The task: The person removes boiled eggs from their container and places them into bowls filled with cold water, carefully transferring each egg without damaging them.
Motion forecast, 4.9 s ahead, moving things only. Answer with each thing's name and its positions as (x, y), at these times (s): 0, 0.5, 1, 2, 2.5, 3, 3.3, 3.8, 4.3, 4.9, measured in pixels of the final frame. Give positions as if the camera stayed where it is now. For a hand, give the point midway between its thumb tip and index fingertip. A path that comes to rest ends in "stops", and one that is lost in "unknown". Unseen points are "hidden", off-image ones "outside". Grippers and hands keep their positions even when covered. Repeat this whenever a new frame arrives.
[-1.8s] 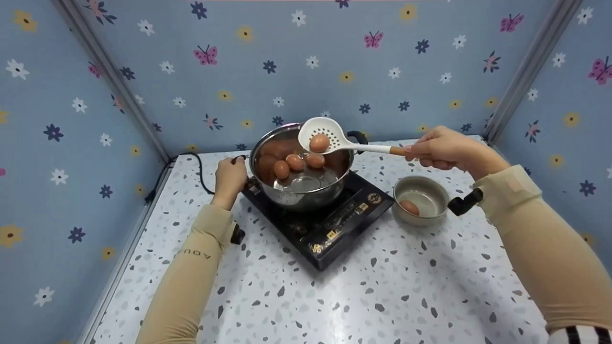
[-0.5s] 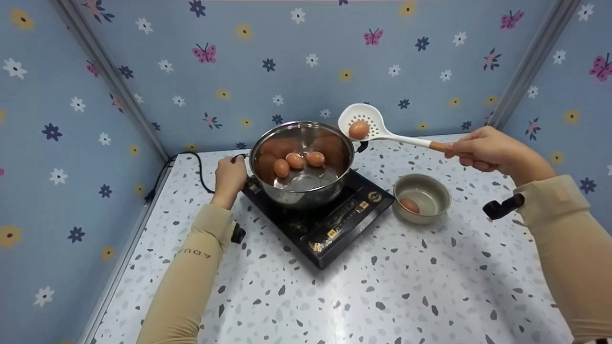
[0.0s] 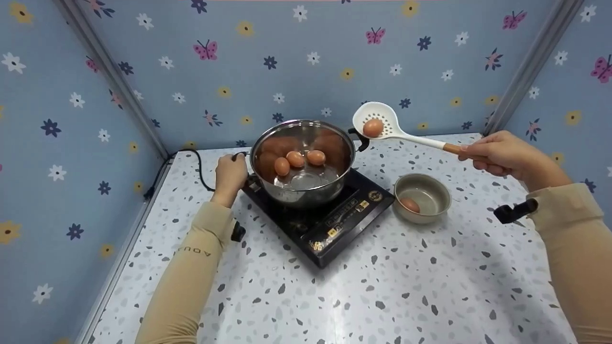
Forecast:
white slotted spoon with wooden handle: (402, 135) (413, 140) (420, 153) (433, 178) (445, 184) (452, 189) (456, 187) (456, 186) (458, 177) (456, 146)
brown egg: (373, 128) (383, 132) (391, 145) (405, 174) (414, 183) (417, 190) (419, 191) (423, 198) (421, 191) (421, 191)
right hand: (450, 150) (459, 158) (466, 171) (487, 192) (496, 197) (506, 199) (515, 196) (517, 190) (521, 183) (514, 170)

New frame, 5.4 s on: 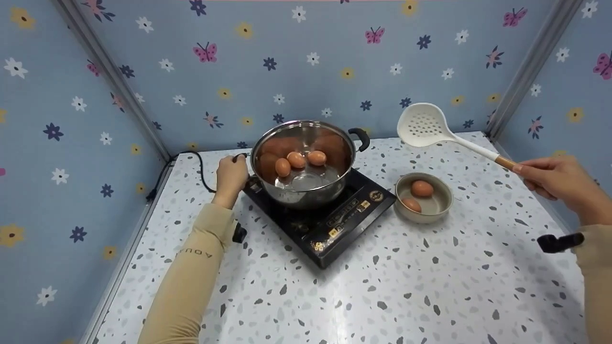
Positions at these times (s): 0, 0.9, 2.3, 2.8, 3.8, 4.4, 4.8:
white slotted spoon with wooden handle: (451, 137) (429, 130) (382, 121) (354, 126) (342, 135) stops
right hand: (503, 163) (476, 158) (428, 149) (400, 149) (379, 146) (376, 145) (374, 142)

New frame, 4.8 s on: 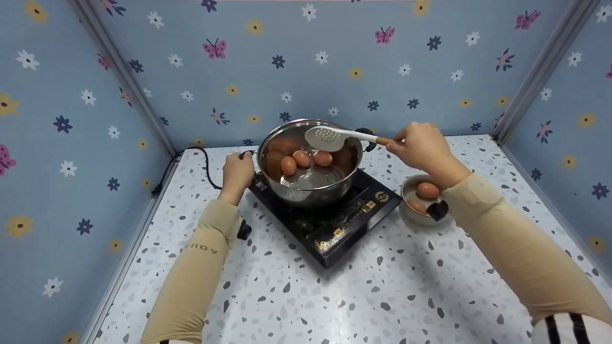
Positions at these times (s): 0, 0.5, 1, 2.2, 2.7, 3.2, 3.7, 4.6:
white slotted spoon with wooden handle: (350, 134) (350, 141) (343, 151) (330, 175) (322, 173) (319, 171) (319, 174) (337, 157)
brown egg: (323, 159) (321, 163) (316, 181) (297, 186) (290, 182) (291, 185) (290, 180) (309, 160)
brown egg: hidden hidden hidden (282, 179) (281, 173) (311, 174) (342, 176) (293, 186)
right hand: (382, 143) (383, 147) (379, 148) (374, 155) (366, 160) (363, 161) (367, 161) (384, 152)

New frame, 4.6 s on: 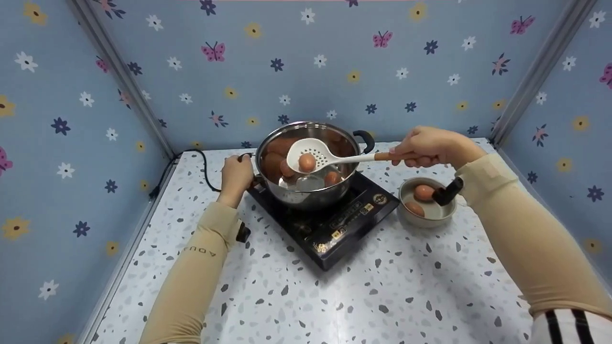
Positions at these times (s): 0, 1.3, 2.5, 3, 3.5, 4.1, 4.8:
white slotted spoon with wooden handle: (336, 160) (367, 147) (411, 138) (426, 144) (433, 161) (439, 179) (453, 189)
brown egg: (307, 162) (336, 146) (381, 132) (397, 138) (403, 155) (409, 176) (419, 188)
right hand: (382, 155) (418, 150) (464, 147) (481, 156) (489, 172) (497, 190) (506, 197)

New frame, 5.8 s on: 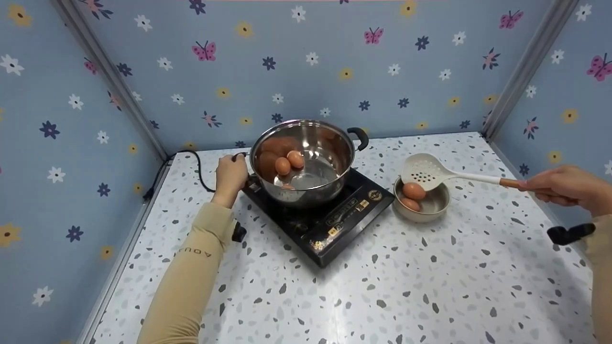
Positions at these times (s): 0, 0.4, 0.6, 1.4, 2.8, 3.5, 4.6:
white slotted spoon with wooden handle: (452, 174) (452, 165) (448, 157) (424, 128) (373, 131) (355, 140) (339, 162)
right hand: (510, 186) (504, 179) (500, 171) (476, 151) (428, 145) (406, 142) (383, 142)

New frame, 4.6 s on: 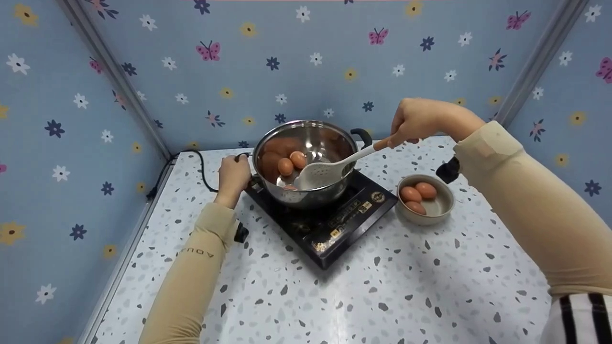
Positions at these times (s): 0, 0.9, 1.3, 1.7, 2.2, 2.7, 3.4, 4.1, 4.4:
white slotted spoon with wooden handle: (342, 163) (324, 171) (328, 156) (330, 159) (326, 168) (326, 156) (317, 166) (318, 176) (317, 174)
brown egg: (290, 188) (283, 184) (280, 182) (280, 182) (278, 182) (279, 180) (283, 186) (280, 184) (278, 179)
right hand: (386, 143) (374, 152) (371, 144) (371, 145) (372, 150) (365, 145) (359, 155) (366, 161) (365, 162)

